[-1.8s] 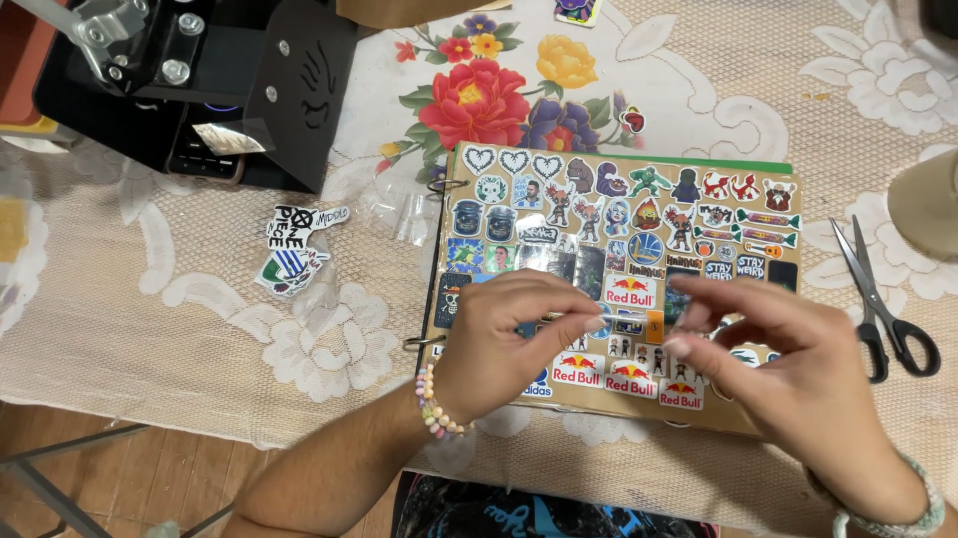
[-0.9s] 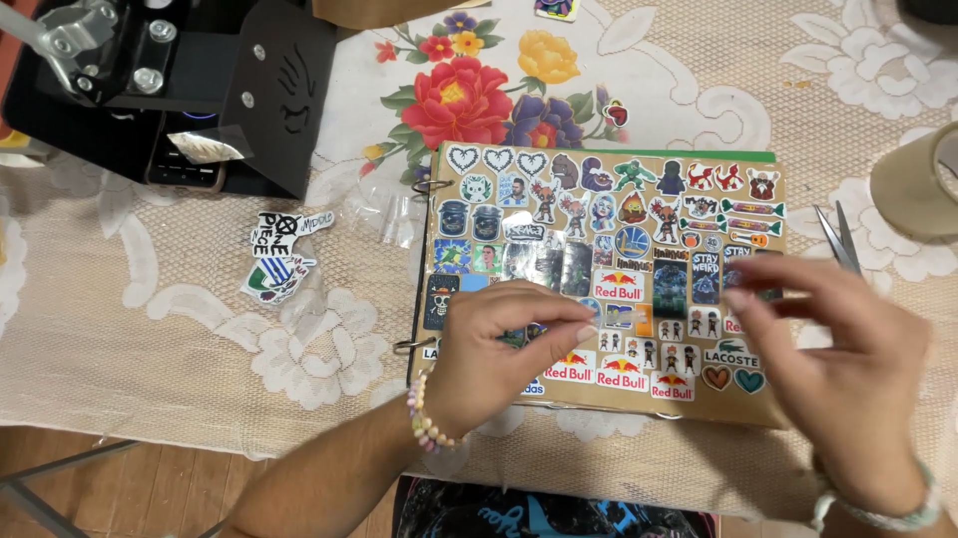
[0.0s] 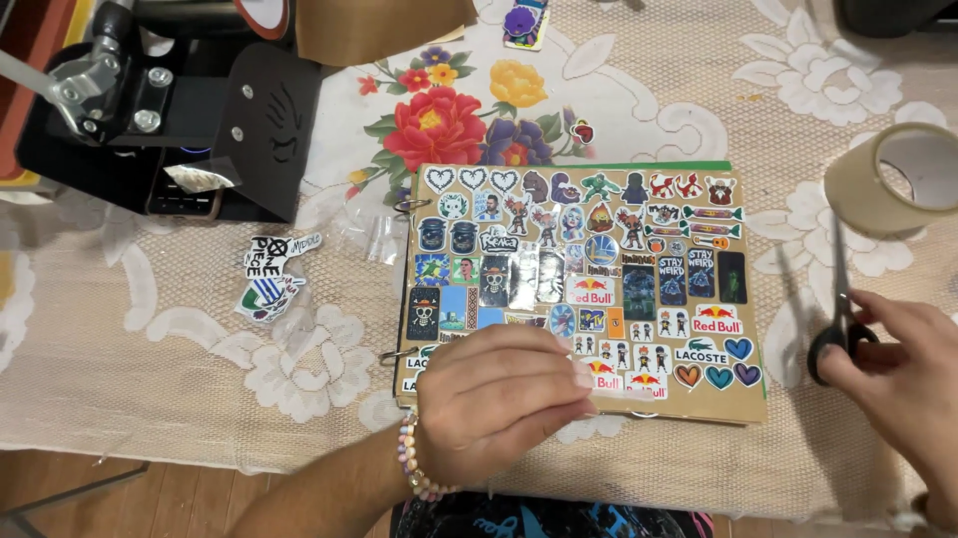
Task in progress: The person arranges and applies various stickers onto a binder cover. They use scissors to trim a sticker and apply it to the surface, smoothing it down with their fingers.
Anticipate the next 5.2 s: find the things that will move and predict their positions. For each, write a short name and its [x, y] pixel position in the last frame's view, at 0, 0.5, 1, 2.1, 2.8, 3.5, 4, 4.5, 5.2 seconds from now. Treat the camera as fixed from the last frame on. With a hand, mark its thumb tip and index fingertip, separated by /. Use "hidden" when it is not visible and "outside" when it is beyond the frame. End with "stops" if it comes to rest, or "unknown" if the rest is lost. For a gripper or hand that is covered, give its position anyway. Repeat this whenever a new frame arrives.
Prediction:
black-handled scissors: [843, 302] [667, 436] [666, 424] [643, 369] [836, 310] [823, 298] stops
red heart sticker: [584, 133] [584, 133] [584, 133] [584, 133] [584, 133] [587, 135] [585, 135] [597, 141] [564, 364]
strip of clear tape: [608, 389] [630, 404] [627, 391] [604, 350] hidden hidden hidden hidden [517, 405]
left hand: [595, 404]/[582, 385] [604, 416]/[595, 396] [604, 402]/[599, 378] [597, 349]/[576, 331] [572, 339]/[523, 256] [485, 269]/[439, 217] [478, 272]/[450, 221] [491, 295]/[462, 229] [528, 401]/[486, 389]
right hand: [830, 349]/[853, 291] [623, 529]/[629, 451] [603, 486]/[633, 438] [654, 364]/[663, 339] [836, 349]/[848, 310] [587, 152]/[591, 141] [582, 143]/[587, 131] [612, 138]/[604, 139] [615, 385]/[596, 384]

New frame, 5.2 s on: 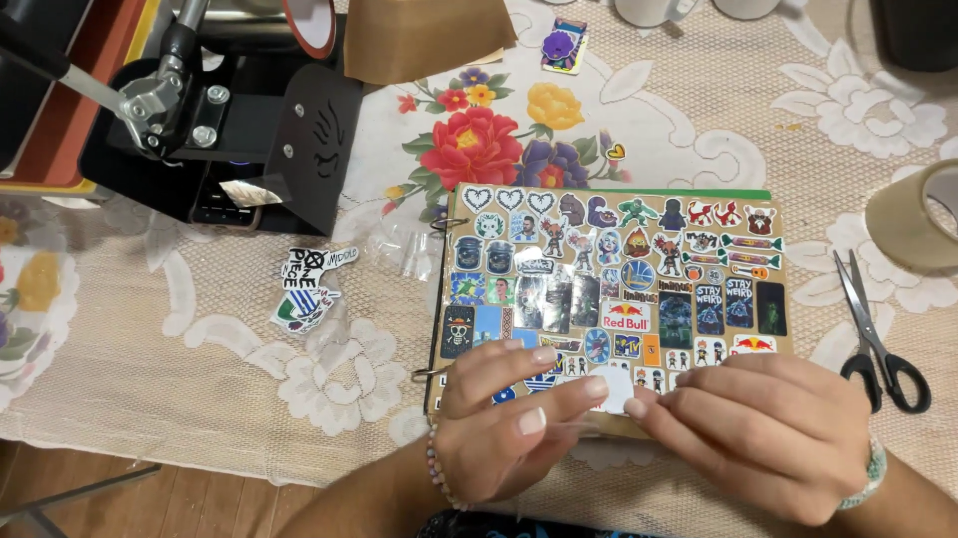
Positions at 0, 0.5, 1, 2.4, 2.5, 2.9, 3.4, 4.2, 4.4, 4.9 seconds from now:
red heart sticker: [609, 389] [603, 384] [619, 394] [628, 422] [619, 422] [625, 429] [695, 400] [744, 437] [729, 430] [729, 427]
strip of clear tape: [566, 429] [596, 441] [600, 444] [571, 493] [535, 470] [585, 440] hidden hidden hidden hidden
left hand: [573, 424]/[540, 412] [564, 453]/[566, 435] [580, 444]/[572, 438] [581, 456]/[554, 473] [588, 409]/[514, 450] [594, 424]/[562, 434] [670, 397]/[650, 280] [680, 455]/[718, 375] [677, 439]/[726, 411] [673, 437]/[729, 409]
right hand: [659, 412]/[640, 410] [660, 428]/[629, 408] [663, 440]/[640, 424] [668, 457]/[645, 428] [661, 457]/[645, 430] [645, 443]/[648, 446] [717, 411]/[718, 397] [755, 435]/[746, 446] [740, 428]/[738, 440] [732, 424]/[738, 442]

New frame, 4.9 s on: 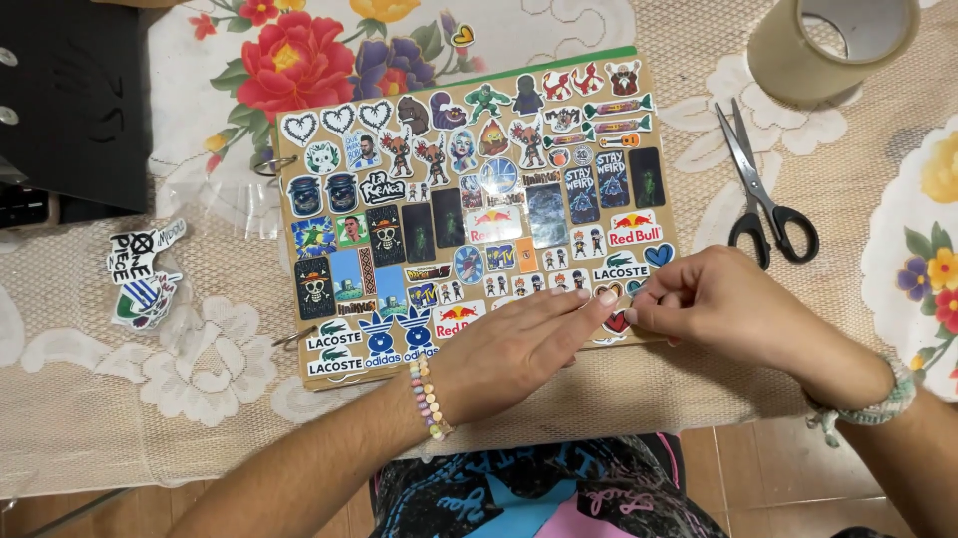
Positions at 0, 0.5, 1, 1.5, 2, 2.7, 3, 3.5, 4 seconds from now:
black-handled scissors: [753, 185] [753, 185] [753, 185] [753, 185] [751, 192] [775, 204] [637, 373] [551, 347] [555, 334]
strip of clear tape: hidden hidden hidden hidden hidden hidden hidden [511, 302] [493, 292]
left hand: [568, 344]/[607, 303] [568, 344]/[609, 310] [565, 344]/[608, 310] [569, 346]/[608, 307] [526, 295]/[534, 285] [482, 271]/[504, 257] [487, 288]/[496, 273] [486, 295]/[503, 290] [459, 282]/[511, 274]
right hand: [628, 317]/[637, 333] [634, 312]/[647, 335] [634, 311]/[641, 326] [620, 311]/[667, 317] [750, 204]/[760, 184] [768, 244]/[793, 184] [590, 421]/[636, 376] [525, 399]/[540, 350] [529, 369]/[562, 343]

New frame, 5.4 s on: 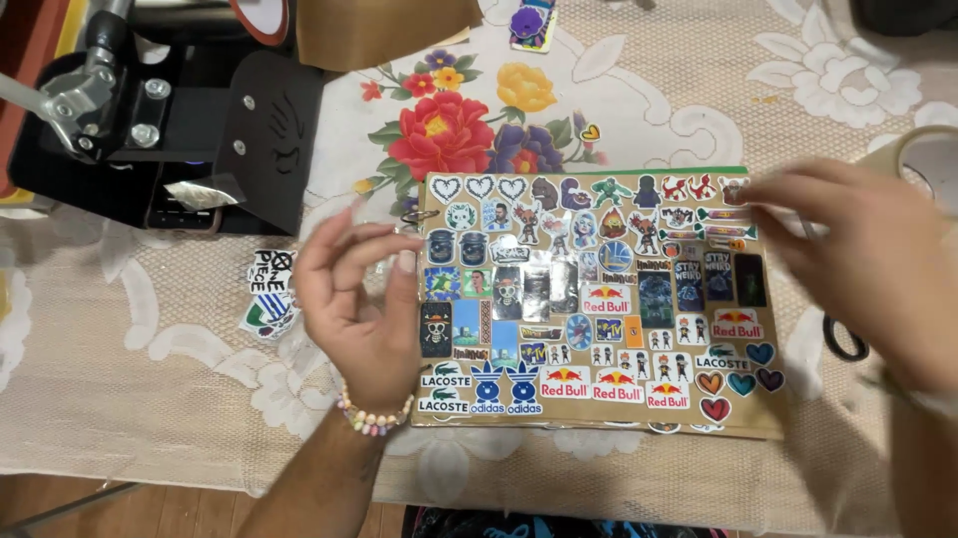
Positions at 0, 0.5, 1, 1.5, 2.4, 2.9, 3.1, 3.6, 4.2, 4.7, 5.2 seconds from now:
yellow heart sticker: [590, 133] [589, 131] [634, 336] [625, 429] [625, 443] [615, 436] [606, 444] [770, 355] [756, 412] [760, 410] [750, 406]
strip of clear tape: hidden hidden hidden outside [611, 537] [544, 509] [528, 502] hidden hidden hidden hidden
left hand: [406, 250]/[349, 216] [499, 305]/[483, 287] [557, 376]/[511, 396] outside outside/[589, 522] [579, 460]/[588, 458] [578, 440]/[533, 490] [639, 396]/[649, 377] [705, 462]/[777, 387] [710, 453]/[772, 395] [693, 464]/[760, 385]
right hand: [737, 204]/[736, 197] [586, 137]/[601, 127] [674, 382]/[650, 359] [683, 482]/[636, 467] [666, 461]/[627, 458] [661, 456]/[631, 454] [655, 452]/[630, 459] [772, 355]/[777, 362] [778, 413]/[792, 386] [764, 412]/[780, 384] [755, 412]/[771, 368]

